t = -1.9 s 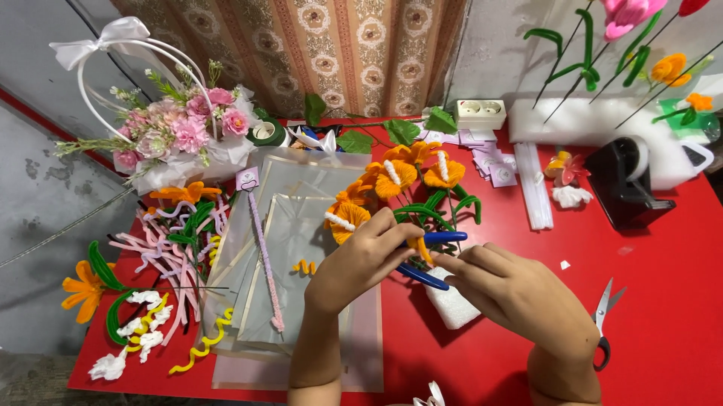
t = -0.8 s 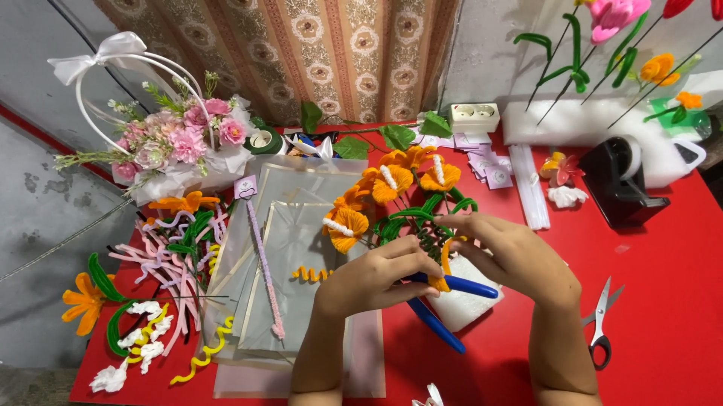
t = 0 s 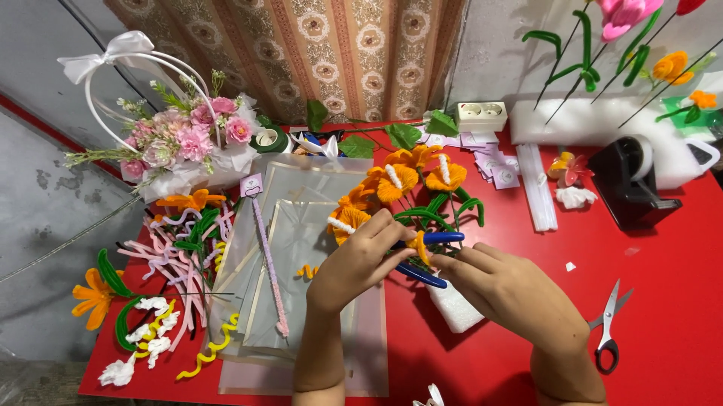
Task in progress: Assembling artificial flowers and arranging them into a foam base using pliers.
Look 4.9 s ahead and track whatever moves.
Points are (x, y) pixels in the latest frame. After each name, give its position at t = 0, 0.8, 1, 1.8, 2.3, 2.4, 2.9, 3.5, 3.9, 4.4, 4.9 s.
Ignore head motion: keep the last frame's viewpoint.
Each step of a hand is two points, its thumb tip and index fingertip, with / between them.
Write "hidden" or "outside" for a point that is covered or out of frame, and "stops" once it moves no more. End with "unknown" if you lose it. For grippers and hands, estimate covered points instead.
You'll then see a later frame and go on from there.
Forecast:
blue-handled pliers: (420, 256) (418, 259) (430, 297) (431, 254) (416, 250) (414, 251) (409, 271) (436, 291) (426, 255) (416, 248) (431, 265)
orange pipe cleaner coil: (420, 247) (413, 250) (431, 281) (428, 242) (410, 242) (410, 243) (406, 256) (442, 276) (431, 241) (424, 236) (432, 258)
left hand: (413, 253)/(410, 242) (410, 258)/(414, 239) (423, 287)/(431, 270) (426, 254)/(434, 233) (406, 250)/(414, 230) (403, 251)/(412, 231) (399, 263)/(412, 243) (433, 284)/(441, 270) (423, 257)/(431, 237) (410, 250)/(419, 232) (417, 266)/(430, 247)
right hand: (448, 279)/(432, 262) (457, 273)/(438, 257) (463, 264)/(441, 251) (452, 265)/(439, 251) (450, 281)/(429, 251) (451, 274)/(429, 252) (459, 268)/(453, 259) (469, 260)/(464, 249) (453, 278)/(435, 260) (494, 268)/(480, 236) (476, 249)/(454, 233)

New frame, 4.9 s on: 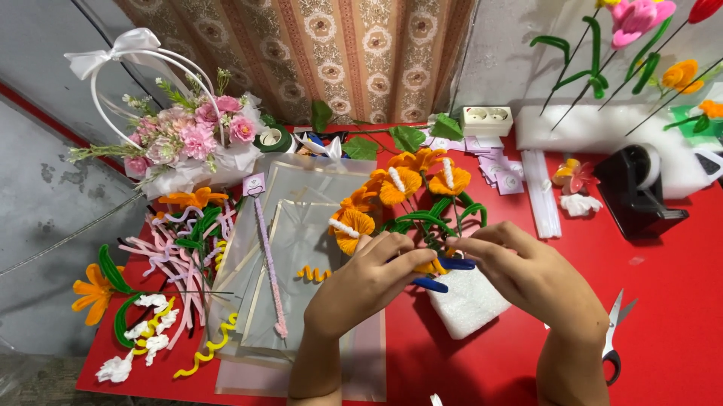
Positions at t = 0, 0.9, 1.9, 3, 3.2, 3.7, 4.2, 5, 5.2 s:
blue-handled pliers: (433, 272) (435, 277) (422, 261) (287, 217) stops
orange pipe cleaner coil: (434, 264) (436, 262) (446, 248) (450, 231) (447, 234) (433, 270) (435, 267) (450, 265) (449, 260)
left hand: (419, 272)/(432, 253) (430, 275)/(453, 265) (406, 268)/(434, 236) (290, 212)/(286, 200) (292, 204)/(289, 191) (435, 282)/(446, 260) (425, 272)/(431, 267) (436, 268)/(444, 269) (435, 268)/(445, 268)
right hand: (479, 256)/(456, 240) (463, 261)/(452, 253) (503, 242)/(493, 233) (505, 240)/(496, 228) (503, 244)/(493, 231) (453, 266)/(450, 258) (456, 264)/(448, 259) (457, 266)/(465, 259) (455, 263)/(465, 257)

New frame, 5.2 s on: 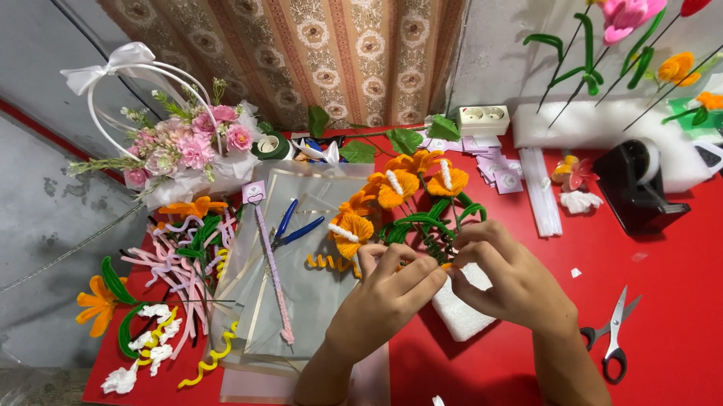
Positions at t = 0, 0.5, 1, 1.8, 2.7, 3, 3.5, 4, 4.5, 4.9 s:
orange pipe cleaner coil: (445, 266) (438, 257) (434, 250) (436, 264) (428, 262) (427, 258) (425, 255) (450, 243) (444, 248) (443, 244)
left hand: (432, 275)/(441, 275) (426, 270)/(439, 268) (398, 269)/(398, 247) (416, 270)/(426, 254) (417, 270)/(436, 258) (411, 266)/(430, 254) (412, 269)/(416, 244) (408, 264)/(420, 250) (412, 262)/(426, 249) (412, 276)/(433, 247)
right hand: (451, 269)/(462, 263) (456, 257)/(458, 255) (480, 245)/(487, 236) (470, 267)/(473, 260) (441, 267)/(440, 252) (442, 267)/(439, 251) (454, 263)/(454, 249) (477, 250)/(475, 239) (471, 257)/(469, 251) (469, 254)/(469, 254)

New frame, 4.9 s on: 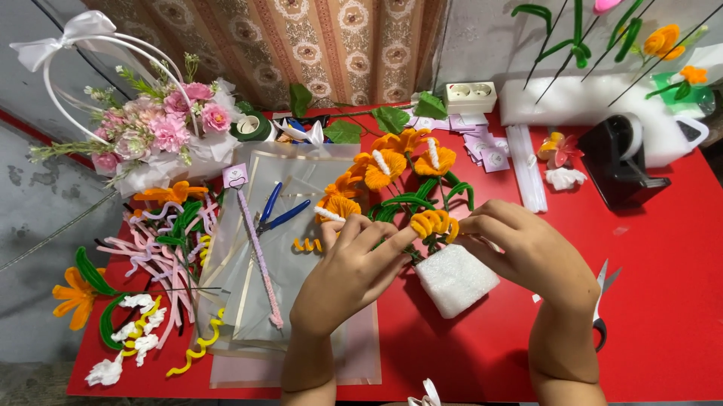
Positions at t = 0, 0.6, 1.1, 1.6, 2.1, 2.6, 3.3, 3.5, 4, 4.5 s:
orange pipe cleaner coil: (434, 224) (449, 210) (458, 205) (452, 200) (450, 203) (459, 201) (459, 232) (467, 275) (631, 153) (477, 255)
orange flower arrangement in white foam base: (408, 201) (408, 201) (408, 201) (408, 201) (406, 200) (405, 196) (415, 178) (406, 166) (405, 171) (424, 186)
left hand: (403, 257)/(424, 227) (395, 251)/(405, 228) (411, 264)/(413, 251) (414, 283)/(416, 247) (421, 282)/(408, 250) (420, 295)/(407, 253) (376, 236)/(389, 216) (378, 232)/(383, 214) (375, 224)/(374, 213) (378, 225)/(380, 214)
right hand: (461, 234)/(460, 233) (479, 237)/(483, 227) (490, 237)/(492, 223) (483, 235)/(486, 222) (483, 236)/(486, 222) (494, 231)/(494, 219) (501, 253)/(495, 242) (518, 279)/(501, 272) (595, 199)/(608, 178) (501, 267)/(490, 257)

